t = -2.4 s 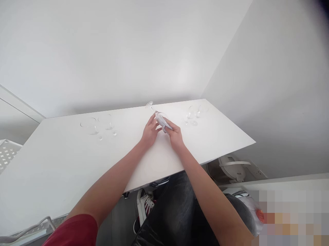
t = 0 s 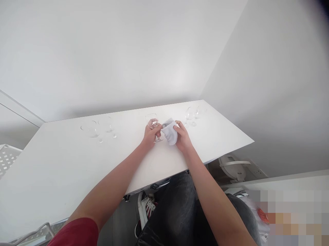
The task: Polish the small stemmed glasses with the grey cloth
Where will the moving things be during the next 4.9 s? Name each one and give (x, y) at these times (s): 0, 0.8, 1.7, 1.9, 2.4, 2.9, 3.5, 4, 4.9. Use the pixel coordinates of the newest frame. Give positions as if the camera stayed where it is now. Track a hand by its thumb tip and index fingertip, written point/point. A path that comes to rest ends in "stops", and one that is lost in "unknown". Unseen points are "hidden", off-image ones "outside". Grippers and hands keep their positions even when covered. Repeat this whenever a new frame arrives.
grey cloth: (170, 133) (189, 135) (181, 142) (175, 140) (178, 136) (180, 134) (173, 130) (165, 135) (162, 148)
small clear stemmed glass: (153, 124) (168, 132) (172, 128) (175, 132) (176, 134) (174, 135) (171, 135) (168, 134) (163, 132)
left hand: (163, 126)/(158, 122) (172, 134)/(174, 134) (168, 129)/(170, 140) (173, 135)/(170, 144) (171, 136)/(170, 145) (174, 142)/(168, 149) (173, 139)/(168, 145) (170, 136)/(168, 135) (162, 125)/(166, 128)
right hand: (175, 126)/(175, 125) (193, 131)/(191, 131) (185, 134)/(178, 131) (175, 135)/(178, 128) (179, 133)/(174, 127) (175, 123)/(178, 125) (174, 126)/(176, 121) (168, 126)/(171, 124) (158, 141)/(159, 136)

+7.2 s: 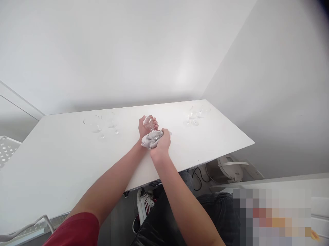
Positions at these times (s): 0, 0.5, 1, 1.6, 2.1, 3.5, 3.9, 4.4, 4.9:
grey cloth: (152, 139) (174, 151) (169, 144) (205, 131) (205, 130) (123, 124) (111, 126) (163, 134) (169, 130)
small clear stemmed glass: (150, 125) (161, 133) (171, 132) (210, 122) stops
small clear stemmed glass: (109, 120) (109, 120) (109, 120) (109, 120) (109, 120) (109, 120) (107, 121) (164, 121) (161, 123)
left hand: (147, 114)/(152, 118) (161, 119)/(165, 124) (164, 130)/(172, 119) (165, 120)/(162, 132) (175, 130)/(162, 137) unknown
right hand: (162, 125)/(155, 129) (168, 143)/(167, 146) (168, 145)/(168, 148) (200, 132)/(201, 132) (200, 129)/(202, 130) (125, 126)/(116, 112) (117, 129)/(113, 127) (164, 125)/(164, 126) (171, 127)/(175, 121)

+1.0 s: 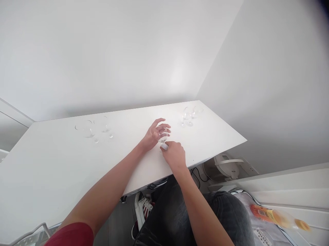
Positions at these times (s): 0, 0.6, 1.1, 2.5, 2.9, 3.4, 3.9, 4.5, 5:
grey cloth: (164, 146) (198, 131) (199, 130) (115, 129) (104, 131) (157, 136) (163, 131) (160, 126) (161, 128)
small clear stemmed glass: (164, 134) (203, 122) stops
small clear stemmed glass: (103, 124) (103, 124) (103, 124) (103, 124) (100, 126) (158, 123) (154, 126) (150, 121) (154, 121)
left hand: (156, 132)/(165, 120) (158, 122)/(156, 134) (168, 132)/(156, 139) unknown
right hand: (163, 147)/(163, 150) (193, 132)/(195, 132) (194, 130)/(196, 130) (118, 131)/(108, 117) (111, 133)/(106, 132) (157, 127)/(157, 128) (164, 129)/(169, 123) (159, 132)/(157, 120) (161, 129)/(162, 125)

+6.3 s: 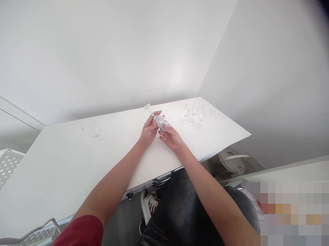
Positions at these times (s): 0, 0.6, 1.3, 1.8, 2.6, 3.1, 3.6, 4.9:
grey cloth: (161, 124) (163, 124) (163, 122) (165, 124) (170, 123) (178, 128) (173, 126) (166, 125)
small clear stemmed glass: (157, 118) (157, 120) (158, 118) (159, 122) (163, 121) (174, 131) (157, 118) (156, 118)
left hand: (158, 120)/(160, 113) (159, 120)/(159, 115) (157, 119)/(158, 114) (160, 120)/(162, 115) (163, 124)/(163, 118) (172, 134)/(175, 135) (163, 122)/(162, 118) (161, 123)/(161, 118)
right hand: (165, 124)/(161, 122) (168, 121)/(164, 122) (163, 124)/(160, 121) (169, 121)/(166, 123) (170, 122)/(171, 122) (183, 120)/(181, 123) (185, 119)/(178, 117) (169, 126)/(169, 120)

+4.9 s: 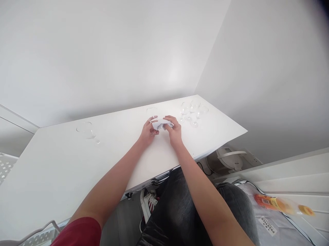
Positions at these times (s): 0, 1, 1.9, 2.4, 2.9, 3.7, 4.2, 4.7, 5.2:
grey cloth: (162, 124) (170, 120) (172, 113) (169, 121) (157, 124) (152, 136) (154, 128) (154, 126) (162, 130)
small clear stemmed glass: (153, 118) (167, 122) (163, 123) (168, 122) (158, 116) (148, 124) (149, 123) (147, 122) (145, 122)
left hand: (158, 122)/(158, 118) (165, 124)/(168, 128) (165, 131)/(160, 136) (168, 130)/(165, 134) (158, 120)/(153, 120) (154, 120)/(153, 119) (153, 120)/(153, 121) (153, 119)/(151, 122) (148, 117)/(147, 117)
right hand: (166, 125)/(165, 119) (177, 118)/(174, 120) (159, 124)/(155, 124) (172, 112)/(169, 117) (162, 119)/(157, 120) (149, 131)/(151, 133) (149, 132)/(150, 134) (154, 130)/(155, 131) (167, 124)/(164, 123)

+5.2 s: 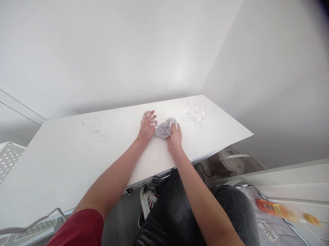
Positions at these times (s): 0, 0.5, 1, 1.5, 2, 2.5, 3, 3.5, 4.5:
grey cloth: (166, 128) (165, 135) (161, 137) (160, 136) (166, 140) (187, 137) (186, 138) (153, 142) (161, 127)
small clear stemmed glass: (150, 119) (160, 121) (159, 121) (160, 120) (171, 119) (196, 117) stops
small clear stemmed glass: (92, 125) (92, 125) (92, 125) (92, 125) (92, 125) (92, 125) (92, 125) (92, 125) (166, 116)
left hand: (152, 114)/(151, 115) (165, 128)/(160, 117) (166, 124)/(159, 116) (168, 125)/(161, 115) (168, 123)/(163, 113) (165, 120)/(165, 118) (161, 117)/(164, 120) (146, 113)/(149, 119) (151, 113)/(161, 115)
right hand: (171, 122)/(168, 122) (168, 128)/(167, 130) (164, 138)/(160, 135) (163, 139)/(160, 136) (168, 139)/(167, 131) (188, 137)/(189, 126) (188, 137)/(188, 126) (153, 146)/(151, 133) (166, 120)/(166, 120)

